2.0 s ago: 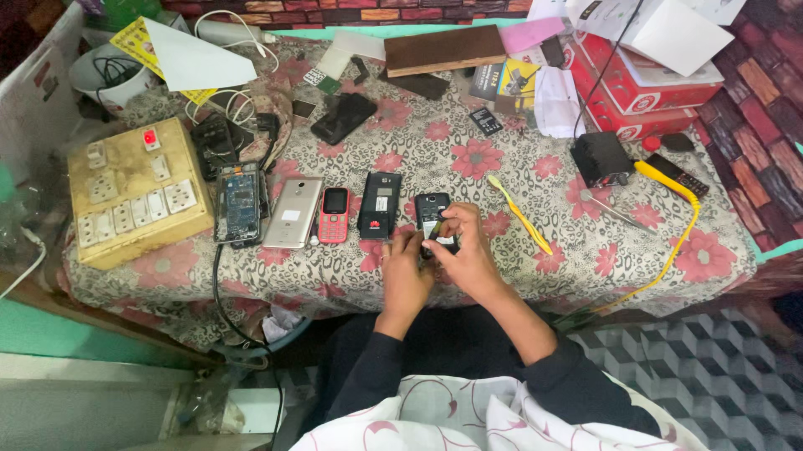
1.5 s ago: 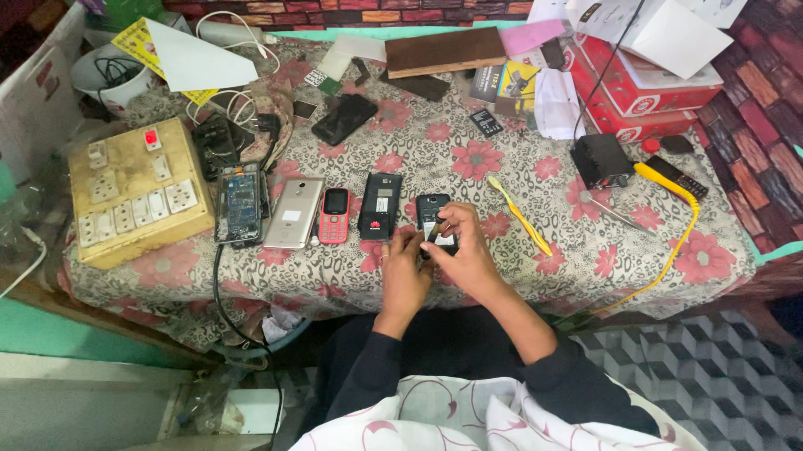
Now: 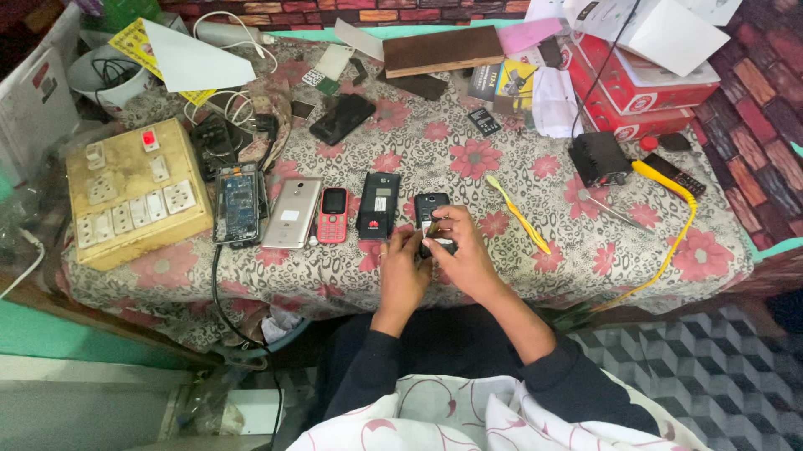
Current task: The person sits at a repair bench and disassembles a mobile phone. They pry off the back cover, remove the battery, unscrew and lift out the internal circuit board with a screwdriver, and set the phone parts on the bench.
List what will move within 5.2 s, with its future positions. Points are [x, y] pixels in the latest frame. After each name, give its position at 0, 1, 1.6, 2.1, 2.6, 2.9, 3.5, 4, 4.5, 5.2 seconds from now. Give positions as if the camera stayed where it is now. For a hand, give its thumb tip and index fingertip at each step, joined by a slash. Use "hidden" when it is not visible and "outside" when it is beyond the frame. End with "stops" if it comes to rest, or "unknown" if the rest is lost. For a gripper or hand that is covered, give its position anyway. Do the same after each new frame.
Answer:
small black and green screwdriver: [433, 231] [485, 207] stops
left hand: [427, 262]/[421, 229] [423, 258]/[418, 214] [192, 156]/[214, 123] [148, 167]/[165, 141] [421, 258]/[414, 231] [426, 254]/[412, 227] [427, 264]/[411, 226] [425, 264]/[412, 231] [425, 265]/[413, 239] [411, 252]/[413, 238]
right hand: [427, 243]/[438, 213] outside/[332, 430] outside unknown

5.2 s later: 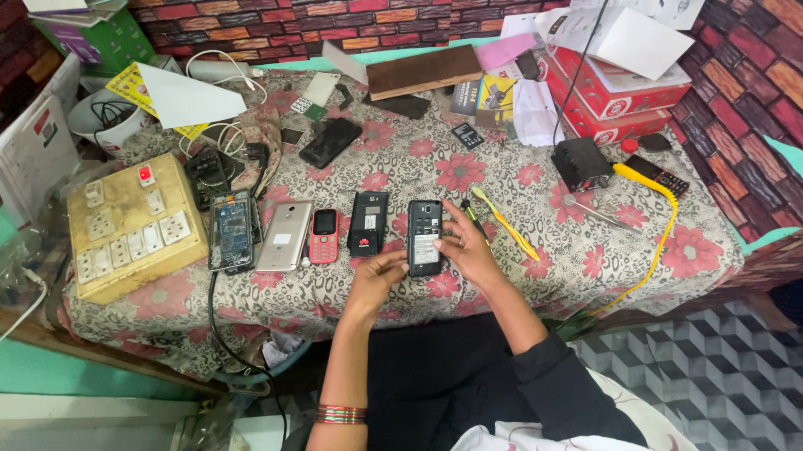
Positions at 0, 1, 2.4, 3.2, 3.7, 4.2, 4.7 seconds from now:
small black and green screwdriver: [472, 215] [472, 215] [472, 215] [472, 215] [472, 215] [470, 212] [448, 217]
left hand: [406, 267]/[408, 252] [419, 261]/[415, 237] [422, 240]/[416, 211] [414, 249]/[410, 223] [416, 260]/[415, 225] [410, 259]/[402, 230] [418, 280]/[411, 242]
right hand: [435, 245]/[443, 202] [424, 246]/[431, 213] [423, 231]/[426, 193] [418, 249]/[422, 199] [417, 248]/[422, 197] [464, 227]/[465, 196] [448, 244]/[453, 193]

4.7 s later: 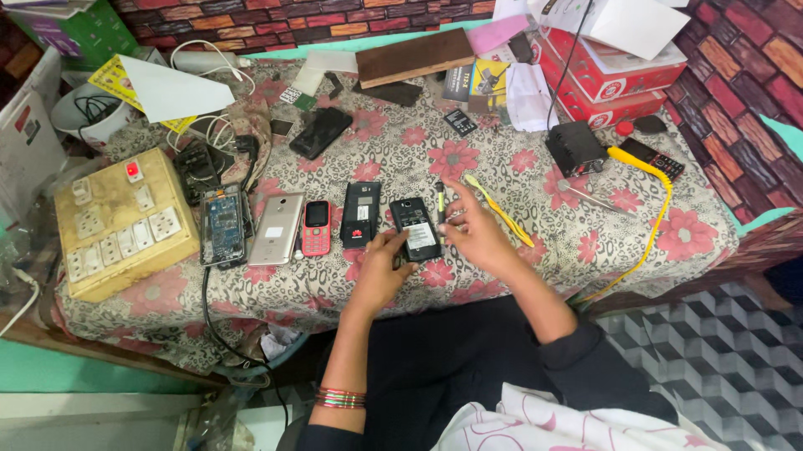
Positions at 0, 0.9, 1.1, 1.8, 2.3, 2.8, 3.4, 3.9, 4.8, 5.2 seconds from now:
small black and green screwdriver: [442, 205] [426, 239] [424, 240] [422, 246] [416, 243] [415, 242] [414, 240] stops
left hand: [414, 270]/[406, 232] [417, 271]/[413, 249] stops
right hand: [443, 233]/[447, 181] [423, 254]/[438, 221] [423, 256]/[437, 225] [417, 257]/[430, 231] [413, 255]/[421, 228] stops

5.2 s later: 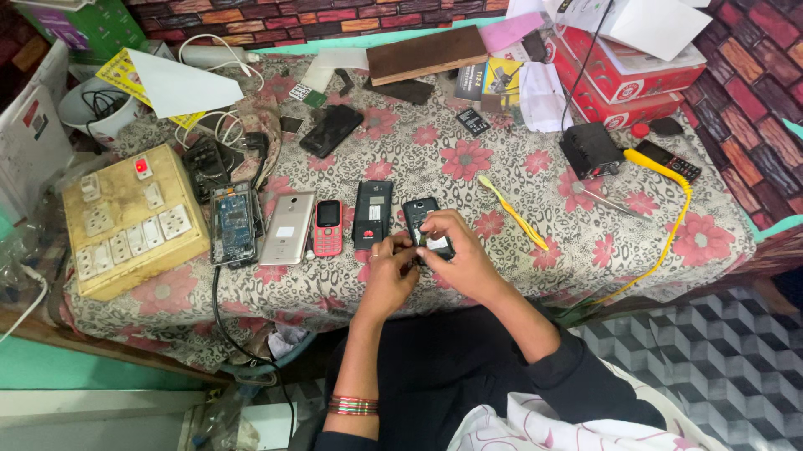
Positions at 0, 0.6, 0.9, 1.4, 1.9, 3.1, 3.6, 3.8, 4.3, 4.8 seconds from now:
small black and green screwdriver: [422, 241] [420, 239] [420, 241] [469, 223] [462, 222] [462, 222] [462, 222] [462, 222] [462, 222] [453, 215]
left hand: [415, 272]/[419, 251] [415, 272]/[418, 251] [415, 271]/[418, 250] [423, 268]/[422, 247] [422, 266]/[423, 248] [430, 274]/[424, 247] stops
right hand: [424, 250]/[427, 227] [422, 251]/[425, 227] [420, 249]/[424, 221] [464, 229]/[453, 216] [456, 263]/[443, 245] [450, 264]/[438, 247] [447, 266]/[432, 246] [448, 263]/[432, 245] [449, 266]/[436, 245] [453, 242]/[443, 224]

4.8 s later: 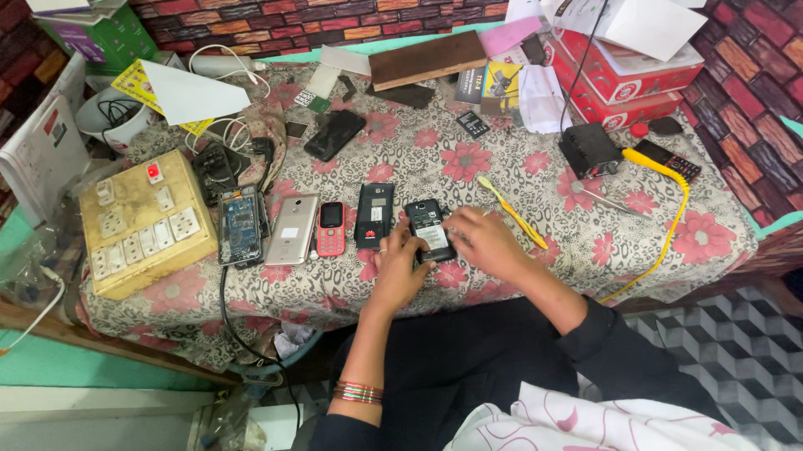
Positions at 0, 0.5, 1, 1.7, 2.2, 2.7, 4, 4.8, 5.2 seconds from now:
small black and green screwdriver: [454, 215] [466, 199] [455, 208] [457, 239] [471, 229] stops
left hand: [433, 268]/[425, 250] [432, 273]/[418, 245] [431, 270]/[408, 236] [413, 225]/[413, 225] [425, 243]/[418, 225] [420, 254]/[416, 228] [415, 241]/[412, 232] [427, 231]/[422, 212] [439, 225]/[430, 190]
right hand: [455, 243]/[445, 225] [466, 215]/[464, 171] [450, 223]/[447, 213] [447, 236]/[452, 221] [450, 240]/[451, 221] [452, 243]/[454, 224] [457, 242]/[451, 221] [434, 215]/[426, 189] [440, 207]/[428, 199]

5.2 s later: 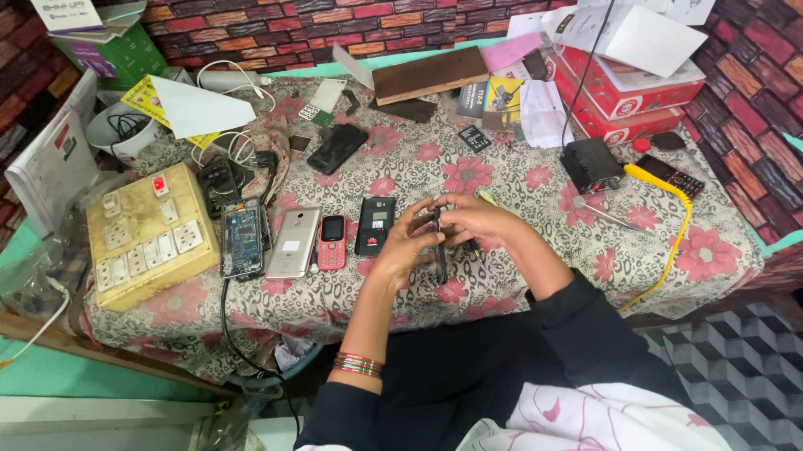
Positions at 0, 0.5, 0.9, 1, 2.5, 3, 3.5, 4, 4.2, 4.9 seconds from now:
right hand: [442, 220]/[430, 212] [444, 222]/[431, 211] [443, 220]/[430, 210] [444, 220]/[431, 210] [432, 206]/[429, 215] [434, 207]/[427, 215] [439, 225]/[426, 213] [435, 230]/[424, 215] [436, 230]/[428, 215] [440, 236]/[425, 212]

